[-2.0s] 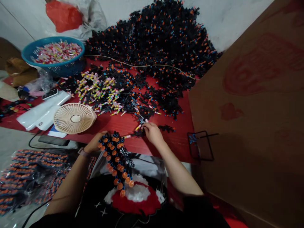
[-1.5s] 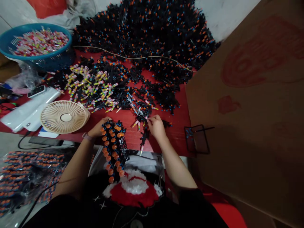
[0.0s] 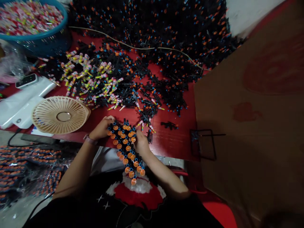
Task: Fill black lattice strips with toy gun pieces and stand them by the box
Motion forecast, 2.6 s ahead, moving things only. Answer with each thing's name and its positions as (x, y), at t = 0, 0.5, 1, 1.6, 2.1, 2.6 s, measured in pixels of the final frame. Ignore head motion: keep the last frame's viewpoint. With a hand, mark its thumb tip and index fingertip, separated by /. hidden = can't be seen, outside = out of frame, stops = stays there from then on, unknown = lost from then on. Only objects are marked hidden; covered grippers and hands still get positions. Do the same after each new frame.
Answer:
black toy gun piece: hidden hidden hidden hidden (147, 129) (151, 139)
left hand: (117, 131)/(116, 129) (117, 131)/(116, 130) (117, 130)/(119, 128) (125, 128)/(126, 129) stops
right hand: (130, 138)/(129, 134) (130, 139)/(128, 138) (130, 140)/(128, 139) (134, 144)/(134, 142) (143, 133)/(143, 129) (139, 141)/(139, 140)

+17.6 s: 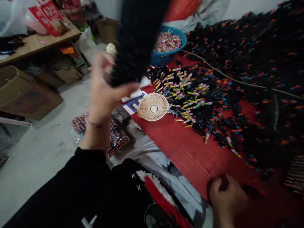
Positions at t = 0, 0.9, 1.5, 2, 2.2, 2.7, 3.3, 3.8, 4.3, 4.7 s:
black lattice strip: hidden hidden (187, 155) (189, 169) (189, 170) (188, 166) (188, 171) (189, 177) (187, 176) (194, 175)
black toy gun piece: hidden hidden (212, 131) (204, 148) (199, 148) (187, 154) (196, 154) (189, 158) (190, 157) (185, 158)
black toy gun piece: hidden hidden (208, 130) (208, 130) (208, 130) (202, 130) (239, 170) (230, 179) (198, 169) (201, 171)
black toy gun piece: hidden hidden hidden hidden hidden hidden hidden hidden (243, 142) (245, 149)
right hand: (218, 178)/(223, 173) (224, 178)/(225, 171) (211, 135)/(209, 133) (187, 143)/(189, 143) (181, 142)/(184, 142) (188, 129)/(185, 129) (215, 159)/(214, 159) (192, 161)/(190, 158) (183, 160)/(179, 155) (234, 148)/(231, 142)

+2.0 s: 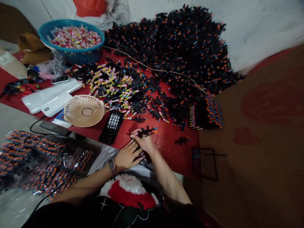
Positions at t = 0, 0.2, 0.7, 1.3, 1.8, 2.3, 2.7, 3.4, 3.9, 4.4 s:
black lattice strip: (143, 155) (143, 156) (141, 153) (142, 158) (144, 162) (142, 163) (147, 158) (145, 147) (147, 158) (149, 147)
black toy gun piece: (145, 132) (144, 133) (138, 143) (143, 140) (139, 146) (140, 145) (137, 148) hidden hidden hidden
black toy gun piece: (137, 119) (137, 119) (136, 119) (164, 137) (160, 148) (143, 153) (143, 155) hidden hidden hidden
black toy gun piece: hidden hidden hidden hidden hidden (164, 116) (167, 120) (155, 153) (144, 156) (145, 149)
black toy gun piece: hidden hidden hidden hidden hidden hidden hidden (155, 119) (155, 119) (149, 129)
left hand: (141, 159)/(144, 149) (141, 159)/(144, 150) (139, 161)/(142, 152) (142, 142)/(144, 138) (133, 145)/(138, 144) (135, 151)/(139, 142) (137, 148)/(138, 145) (134, 148)/(137, 147) (135, 151)/(139, 146) (136, 145)/(137, 140)
right hand: (133, 135)/(135, 133) (130, 135)/(132, 134) (131, 123)/(130, 122) (154, 137)/(155, 137) (142, 147)/(140, 146) (137, 151)/(133, 148) (164, 122)/(162, 118) (141, 151)/(139, 149) (143, 148)/(137, 148) (155, 130)/(154, 125)

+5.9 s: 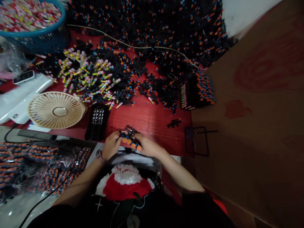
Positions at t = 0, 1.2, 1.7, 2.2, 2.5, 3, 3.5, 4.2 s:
black toy gun piece: (138, 144) (131, 137) hidden hidden hidden hidden hidden hidden
black toy gun piece: (148, 96) (149, 108) (145, 138) (135, 140) (135, 140) (134, 140) hidden hidden
left hand: (122, 137)/(126, 135) (120, 132)/(123, 129) (121, 132)/(123, 129) (122, 133)/(123, 129) (121, 133)/(123, 129) (121, 134)/(123, 128) (122, 136)/(125, 128) (122, 135)/(126, 130)
right hand: (135, 144)/(130, 141) (149, 119)/(153, 112) (135, 137)/(135, 136) (132, 140)/(129, 136) (150, 132)/(145, 131) (178, 126)/(178, 119) (111, 101)/(109, 95) (109, 103)/(109, 94)

